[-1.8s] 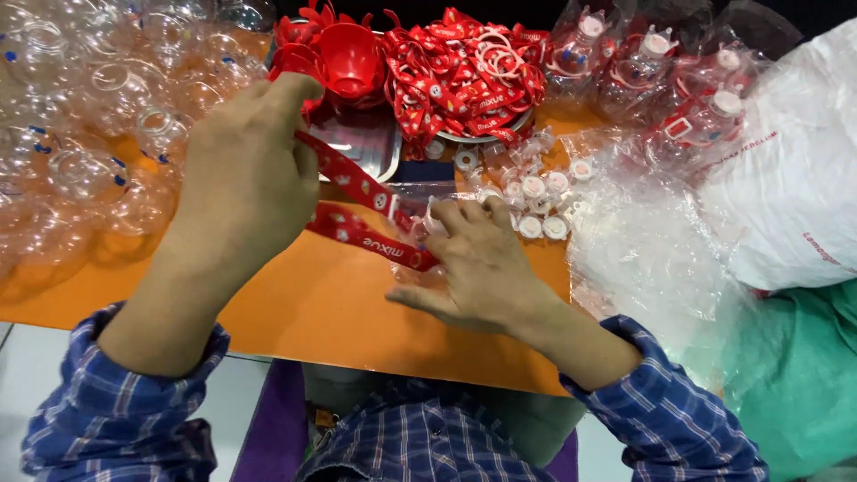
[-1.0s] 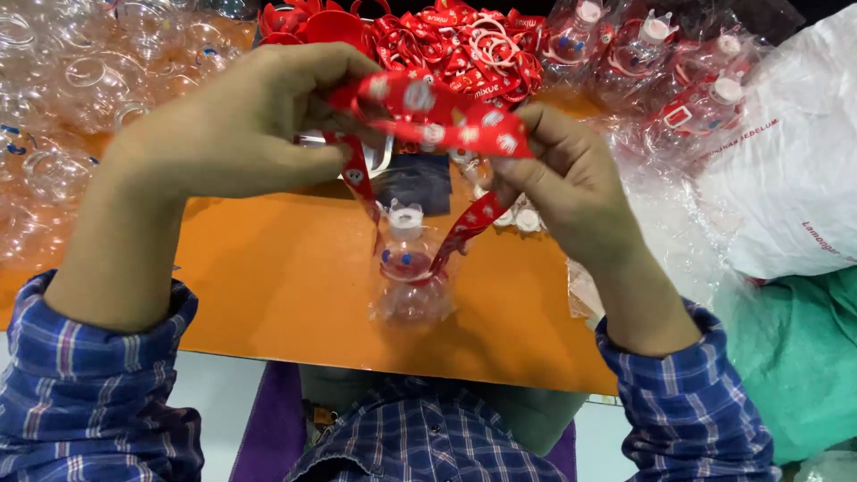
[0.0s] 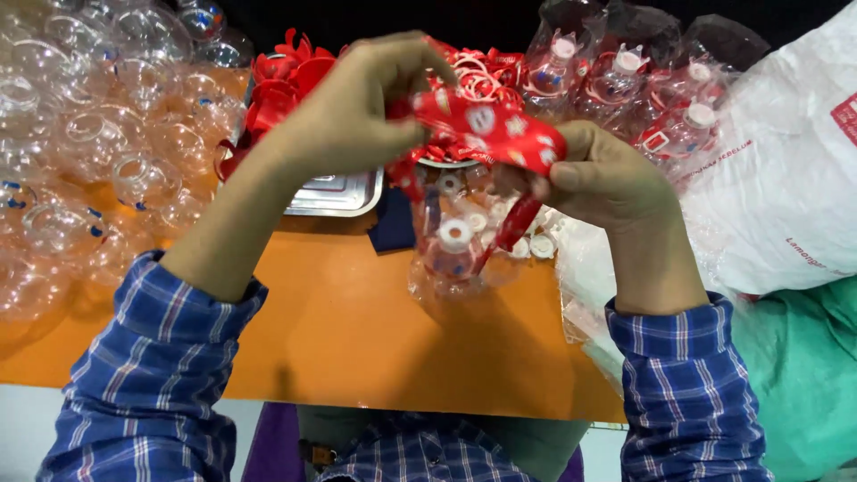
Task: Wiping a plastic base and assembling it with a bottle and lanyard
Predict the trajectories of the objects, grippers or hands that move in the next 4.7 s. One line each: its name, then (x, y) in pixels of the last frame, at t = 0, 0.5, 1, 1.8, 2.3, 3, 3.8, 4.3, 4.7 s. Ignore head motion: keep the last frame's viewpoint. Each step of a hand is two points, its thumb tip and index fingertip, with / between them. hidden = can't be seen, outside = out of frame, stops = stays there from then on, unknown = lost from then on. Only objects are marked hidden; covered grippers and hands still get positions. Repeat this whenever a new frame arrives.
clear bottle with white cap: (451, 254) (460, 251) (443, 266) (446, 264) (438, 274) (439, 272) (430, 270) (425, 260) (427, 261)
red printed lanyard: (475, 130) (492, 104) (478, 124) (508, 100) (496, 127) (494, 151) (489, 154) (473, 182) (481, 150)
clear plastic bag: (453, 278) (455, 275) (444, 289) (442, 289) (431, 294) (444, 288) (428, 289) (423, 277) (429, 276)
left hand: (418, 134)/(450, 101) (459, 89)/(449, 78) (434, 99)/(472, 68) (487, 114)/(485, 58) (464, 209)/(443, 207) (476, 236)/(440, 213) (450, 223)/(455, 208) (440, 222)/(450, 212) (442, 237)/(476, 225)
right hand: (553, 180)/(541, 191) (543, 133)/(542, 132) (474, 192)/(469, 140) (496, 111)/(505, 147) (455, 104)/(461, 164) (439, 124)/(466, 168) (428, 130)/(452, 170) (464, 173)/(466, 148) (422, 126)/(427, 91)

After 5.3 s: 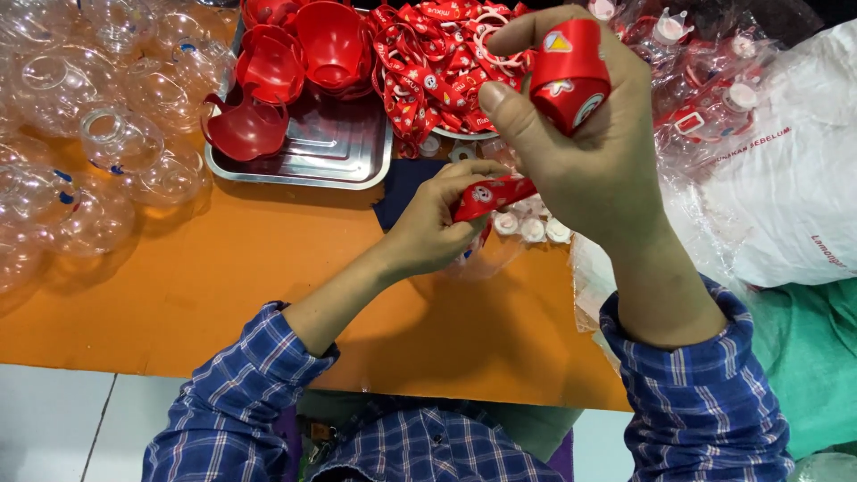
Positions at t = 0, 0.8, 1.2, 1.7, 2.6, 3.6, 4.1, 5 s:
clear bottle with white cap: (462, 249) (459, 263) (461, 259) (463, 260) (456, 262) (450, 261) (452, 259) (456, 269)
red printed lanyard: (542, 127) (478, 206) (472, 192) (482, 215) (474, 222) (469, 226) (471, 211) (480, 218)
clear plastic bag: (469, 265) (453, 279) (453, 278) (454, 280) (449, 278) (443, 278) (447, 277) (451, 296)
left hand: (484, 210)/(513, 179) (474, 232)/(490, 217) (483, 196)/(492, 175) (457, 236)/(483, 207) (449, 202)/(454, 201) (481, 187)/(491, 180) (472, 254)/(491, 176) (472, 247)/(482, 207)
right hand: (486, 89)/(503, 56) (504, 196)/(467, 146) (488, 229)/(465, 148) (505, 247)/(470, 190) (495, 229)/(477, 222) (481, 223)/(485, 218) (480, 216)/(487, 214) (484, 238)/(471, 227)

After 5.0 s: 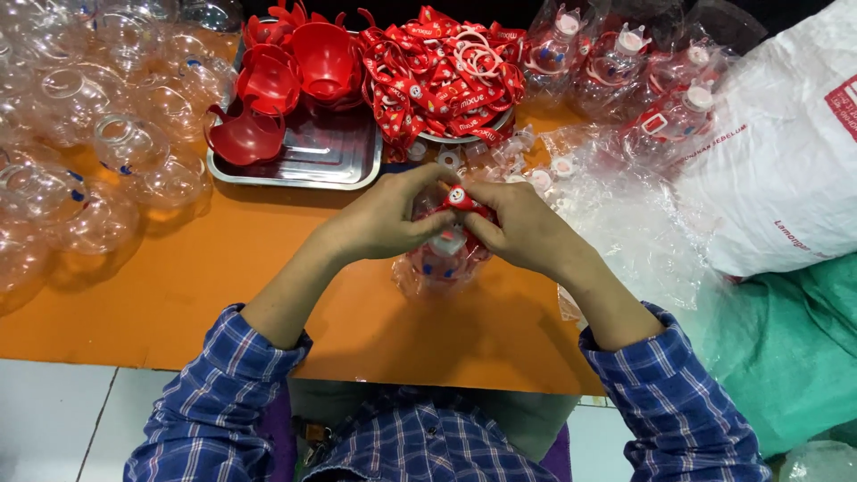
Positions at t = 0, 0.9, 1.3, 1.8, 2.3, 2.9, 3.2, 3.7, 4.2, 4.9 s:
clear bottle with white cap: (443, 256) (447, 265) (450, 274) (452, 281) (468, 229) (472, 224) (472, 224) (472, 224) (492, 237) (475, 222)
red printed lanyard: (462, 204) (469, 218) (454, 227) (461, 212) (470, 195) (513, 204) (513, 204) (513, 204) (519, 223) (517, 207)
clear plastic bag: (437, 273) (445, 294) (446, 302) (450, 318) (475, 225) (487, 224) (493, 211) (494, 208) (519, 196) (509, 221)
left hand: (452, 222)/(461, 188) (439, 229)/(443, 234) (438, 239)/(445, 228) (463, 224)/(473, 222) (467, 160)/(479, 160) (466, 144)/(487, 110) (490, 189)/(501, 134) (513, 208)/(515, 154) (510, 254)/(515, 232) (499, 162)/(490, 116)
right hand: (464, 217)/(452, 207) (472, 239)/(483, 230) (464, 250)/(475, 259) (439, 309)/(465, 285) (456, 266)/(481, 228) (558, 177)/(561, 156) (524, 221)/(540, 185) (543, 187)/(524, 180) (555, 162)/(536, 215) (528, 182)/(519, 171)

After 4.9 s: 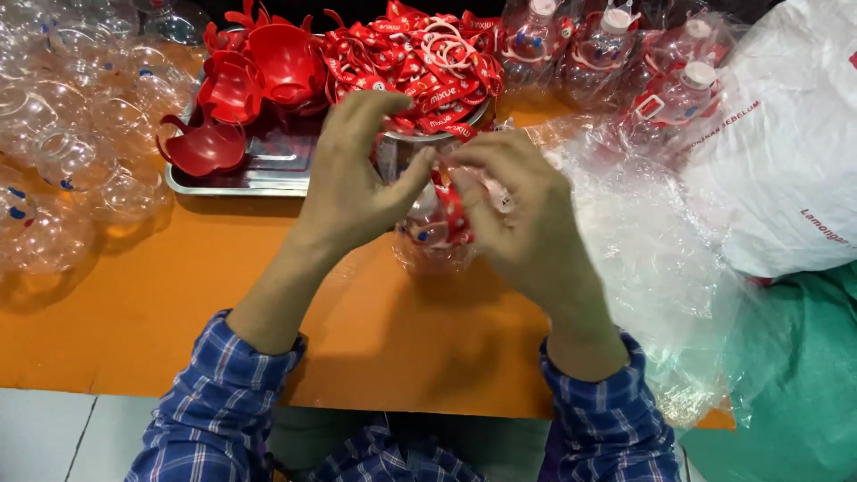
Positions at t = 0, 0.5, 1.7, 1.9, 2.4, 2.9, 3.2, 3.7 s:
clear bottle with white cap: (433, 226) (433, 226) (433, 226) (433, 226) (433, 226) (425, 227) (432, 228) (480, 138)
red printed lanyard: (454, 214) (454, 214) (454, 214) (454, 214) (454, 214) (455, 222) (461, 221) (526, 113)
clear plastic bag: (437, 224) (416, 222) (416, 214) (420, 214) (426, 207) (425, 212) (431, 215) (492, 132)
left hand: (428, 154)/(411, 101) (417, 169)/(405, 179) (377, 180)/(383, 154) (390, 170)/(395, 177) (365, 149)/(399, 142) (407, 196)/(396, 180) (397, 191)/(419, 157) (441, 96)/(438, 110)
right hand: (452, 174)/(446, 162) (414, 195)/(415, 179) (420, 201)/(443, 187) (442, 221)/(466, 188) (478, 204)/(503, 201) (485, 206)/(481, 214) (490, 204)/(482, 206) (543, 123)/(564, 112)

